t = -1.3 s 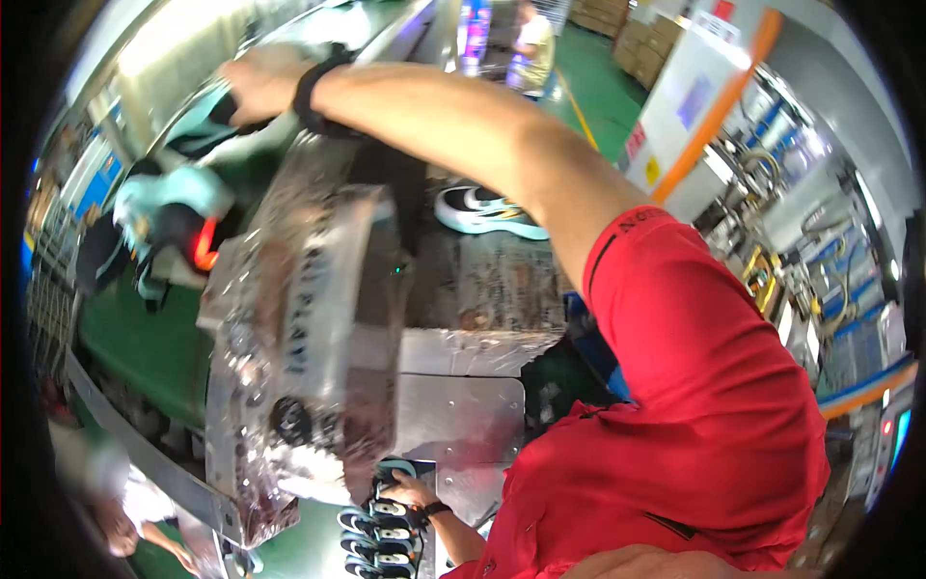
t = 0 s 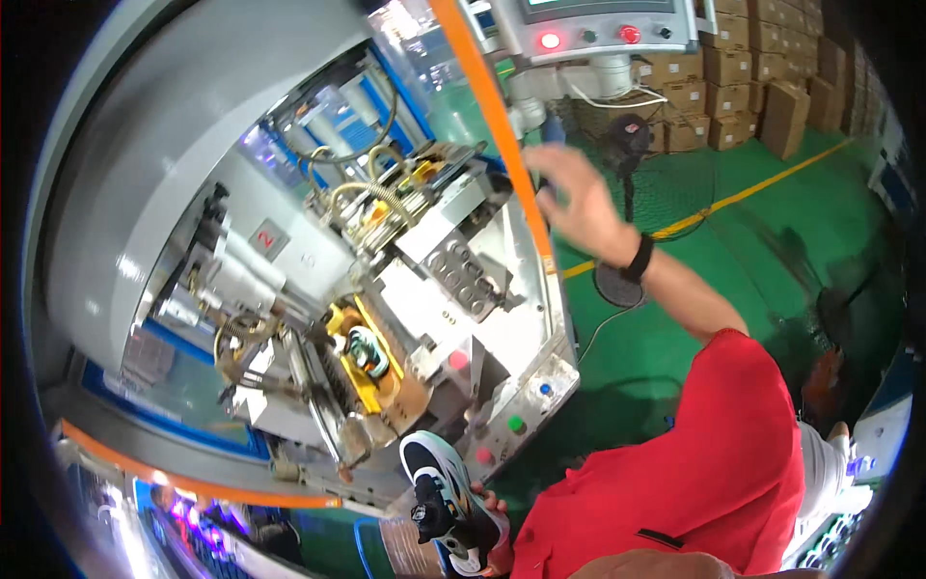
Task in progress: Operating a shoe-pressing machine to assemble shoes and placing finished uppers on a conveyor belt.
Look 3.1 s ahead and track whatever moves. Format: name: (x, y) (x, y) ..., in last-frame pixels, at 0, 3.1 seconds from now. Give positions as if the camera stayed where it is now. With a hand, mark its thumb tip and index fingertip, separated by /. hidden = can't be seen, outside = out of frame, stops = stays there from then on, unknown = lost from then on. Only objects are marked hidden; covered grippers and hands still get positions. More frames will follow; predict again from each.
black, white and mint sneaker: (449, 499) (509, 419)
left hand: (441, 518)/(466, 487) (487, 441)/(523, 403)
right hand: (546, 191)/(533, 162) (674, 45)/(665, 21)

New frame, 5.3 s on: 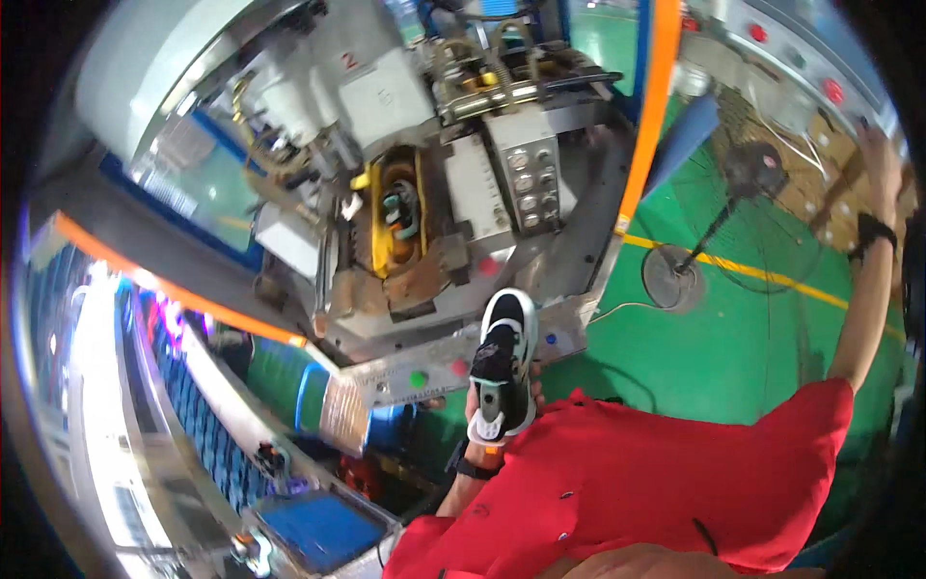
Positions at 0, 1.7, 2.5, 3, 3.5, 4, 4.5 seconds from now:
black, white and mint sneaker: (502, 365) (506, 363) (503, 360) (494, 365) (513, 369) (483, 416) (327, 515)
left hand: (473, 373)/(520, 356) (474, 371)/(524, 352) (490, 377)/(517, 352) (483, 381)/(506, 357) (485, 376)/(530, 357) (476, 436)/(467, 413) (352, 531)/(331, 521)

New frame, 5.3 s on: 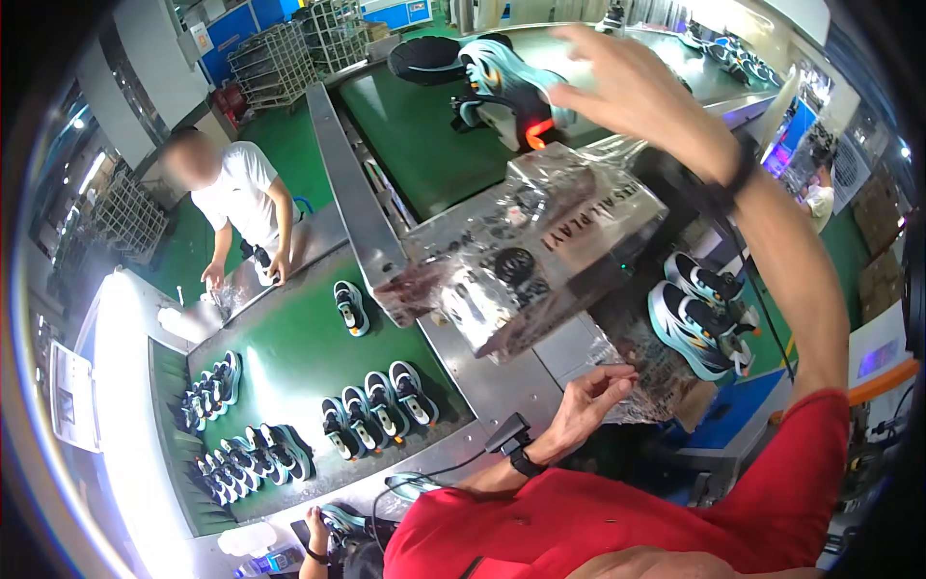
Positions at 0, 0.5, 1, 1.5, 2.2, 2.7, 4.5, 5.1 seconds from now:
black, white and mint sneaker: (509, 72) (485, 61) (802, 342) (711, 534) outside outside (678, 576) (695, 572)
left hand: (624, 385)/(630, 372) (600, 390)/(608, 376) (662, 385)/(678, 358) (719, 527)/(710, 550) outside/(691, 576) outside outside/(680, 570) outside/(692, 570)
right hand: (555, 95)/(572, 48) (473, 81)/(477, 47) (816, 371)/(856, 251) (741, 572)/(747, 542) outside outside outside outside

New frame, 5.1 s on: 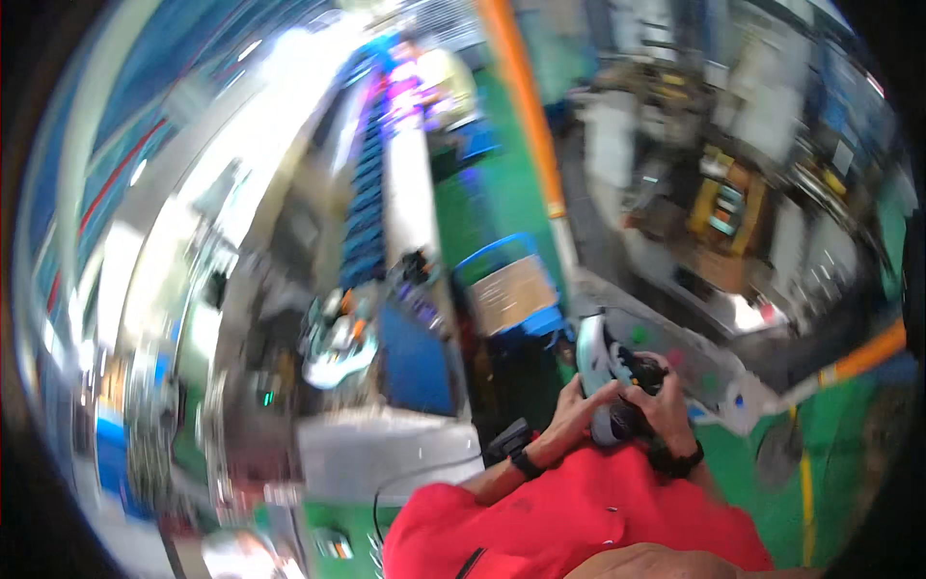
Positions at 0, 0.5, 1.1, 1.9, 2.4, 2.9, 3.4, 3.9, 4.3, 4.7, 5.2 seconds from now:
black, white and mint sneaker: (613, 376) (625, 378) (613, 382) (624, 381) (632, 378) (630, 383) (641, 380) (564, 365) (553, 364) (597, 364) (634, 374)
left hand: (613, 387)/(611, 379) (621, 384)/(625, 379) (614, 384)/(616, 387) (619, 380)/(613, 379) (629, 380)/(622, 377) (622, 380)/(627, 379) (644, 389)/(642, 376) (558, 368)/(563, 366) (556, 370)/(563, 373) (589, 369)/(590, 366) (628, 377)/(629, 378)
right hand: (626, 383)/(643, 354) (631, 391)/(655, 376) (621, 393)/(643, 374) (629, 392)/(651, 376) (637, 390)/(661, 376) (633, 394)/(658, 378) (651, 399)/(668, 377) (575, 377)/(585, 345) (566, 385)/(584, 350) (596, 386)/(623, 360) (630, 396)/(661, 378)

